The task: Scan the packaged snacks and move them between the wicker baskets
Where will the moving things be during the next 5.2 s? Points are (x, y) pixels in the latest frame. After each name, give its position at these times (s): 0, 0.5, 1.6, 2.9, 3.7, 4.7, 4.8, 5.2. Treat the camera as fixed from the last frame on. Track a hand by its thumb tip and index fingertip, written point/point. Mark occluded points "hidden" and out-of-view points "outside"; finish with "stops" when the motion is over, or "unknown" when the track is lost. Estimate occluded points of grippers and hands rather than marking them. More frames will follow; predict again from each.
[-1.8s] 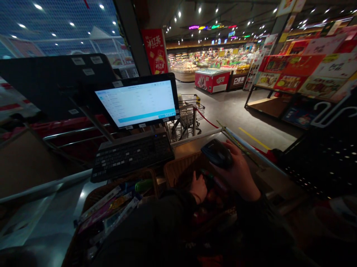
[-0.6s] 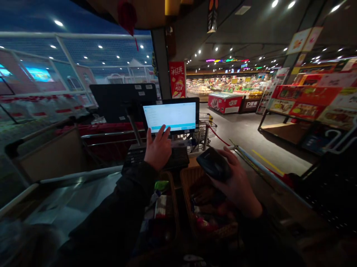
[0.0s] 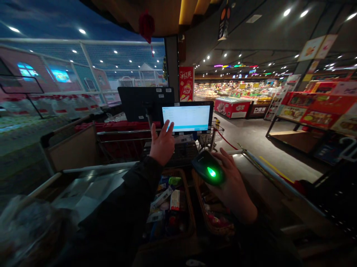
black handheld barcode scanner: (208, 168) (206, 172) (219, 173) (259, 169) (224, 151) (193, 162) (192, 163) (183, 172)
slim white snack pack: (197, 157) (178, 144) hidden hidden hidden hidden hidden hidden
slim brown and white snack pack: hidden hidden hidden hidden (199, 142) (176, 142) (173, 145) (163, 169)
left hand: (172, 142)/(175, 142) (168, 149)/(171, 148) (176, 184)/(176, 179) (216, 192)/(217, 190) (191, 144)/(192, 141) (165, 144)/(166, 141) (163, 148)/(165, 145) (155, 171)/(158, 167)
right hand: (207, 177)/(205, 162) (204, 182)/(203, 165) (215, 181)/(216, 169) (254, 176)/(256, 165) (222, 160)/(221, 149) (193, 173)/(190, 160) (192, 174)/(190, 161) (183, 182)/(182, 168)

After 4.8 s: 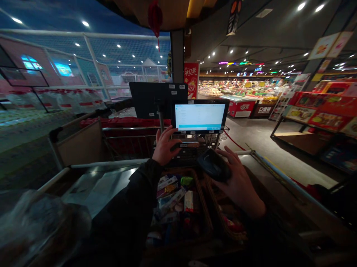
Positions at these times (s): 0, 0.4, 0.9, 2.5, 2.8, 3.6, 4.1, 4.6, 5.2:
black handheld barcode scanner: (214, 165) (202, 173) (203, 177) (266, 168) (268, 169) (257, 164) (235, 161) (221, 169) (206, 181)
slim brown and white snack pack: (189, 145) (178, 168) (168, 193) hidden hidden hidden hidden hidden hidden
long white and blue snack pack: hidden hidden hidden hidden hidden (227, 154) (208, 140) (196, 144) (179, 172)
left hand: (179, 147)/(181, 144) (170, 171)/(172, 167) (164, 203)/(165, 193) unknown
right hand: (213, 176)/(211, 162) (203, 184)/(201, 170) (203, 188)/(201, 174) (262, 176)/(262, 164) (264, 176)/(264, 165) (254, 172)/(254, 158) (234, 173)/(233, 159) (221, 182)/(219, 166) (205, 191)/(203, 176)

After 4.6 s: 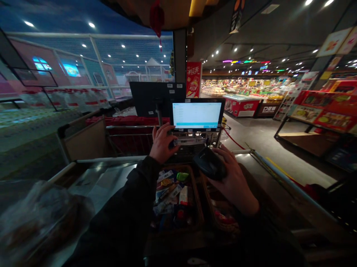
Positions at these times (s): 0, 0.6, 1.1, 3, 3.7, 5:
black handheld barcode scanner: (210, 164) (196, 174) (192, 178) (253, 164) (254, 162) (215, 170)
long white and blue snack pack: (189, 141) (174, 168) (164, 203) hidden hidden hidden
flat teal and pink pack: hidden hidden hidden hidden (231, 176) (193, 143)
left hand: (178, 144)/(178, 142) (164, 170)/(163, 167) (152, 209)/(152, 203) unknown
right hand: (209, 175)/(208, 160) (196, 184)/(194, 170) (192, 187)/(190, 173) (250, 171)/(250, 160) (250, 169)/(251, 159) (215, 180)/(213, 164)

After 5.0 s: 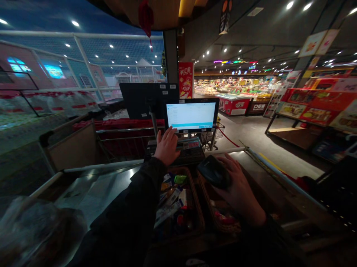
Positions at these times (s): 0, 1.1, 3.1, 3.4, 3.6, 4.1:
black handheld barcode scanner: (213, 172) (204, 185) (246, 175) (247, 175) (253, 171) (233, 164)
flat teal and pink pack: (190, 145) (178, 207) hidden hidden hidden hidden
long pink snack pack: hidden hidden hidden (232, 209) (233, 190) (203, 143)
left hand: (178, 149)/(179, 142) (169, 218)/(173, 194) unknown
right hand: (214, 182)/(211, 166) (205, 196)/(200, 179) (246, 184)/(244, 170) (246, 185)/(245, 170) (248, 180)/(249, 167) (229, 172)/(231, 159)

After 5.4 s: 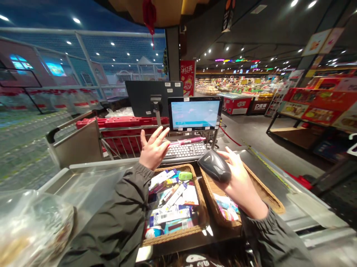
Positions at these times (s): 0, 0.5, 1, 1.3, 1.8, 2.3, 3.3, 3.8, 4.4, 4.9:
black handheld barcode scanner: (215, 166) (205, 172) (201, 174) (216, 173) (256, 174) (266, 170) (254, 160) (253, 159) (257, 158) (253, 158)
long pink snack pack: (189, 141) (175, 162) (168, 185) stops
left hand: (171, 145)/(171, 145) (161, 165)/(160, 167) (158, 191)/(157, 191) (166, 199)/(169, 189) (220, 201)/(221, 194) (223, 216)/(225, 206) unknown
right hand: (214, 176)/(211, 164) (205, 181)/(203, 170) (201, 184)/(199, 172) (215, 182)/(213, 170) (253, 183)/(253, 170) (261, 176)/(263, 167) (251, 165)/(252, 158) (249, 165)/(250, 156) (254, 163)/(254, 156) (251, 163)/(250, 155)

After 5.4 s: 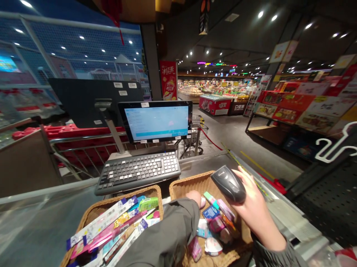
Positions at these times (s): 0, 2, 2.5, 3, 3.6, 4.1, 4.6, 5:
black handheld barcode scanner: (228, 185) (232, 186) (235, 188) (239, 190) (217, 192) (173, 212) (154, 229) (122, 248)
egg-shaped candy: (201, 202) hidden hidden hidden (160, 158) (140, 166) (118, 176) (87, 224)
left hand: (204, 203)/(198, 202) (203, 213)/(206, 212) unknown
right hand: (226, 191)/(225, 180) (231, 193)/(229, 181) (233, 194)/(232, 180) (236, 195)/(237, 181) (212, 209)/(210, 184) (173, 231)/(168, 200) (151, 252)/(150, 218) outside/(117, 235)

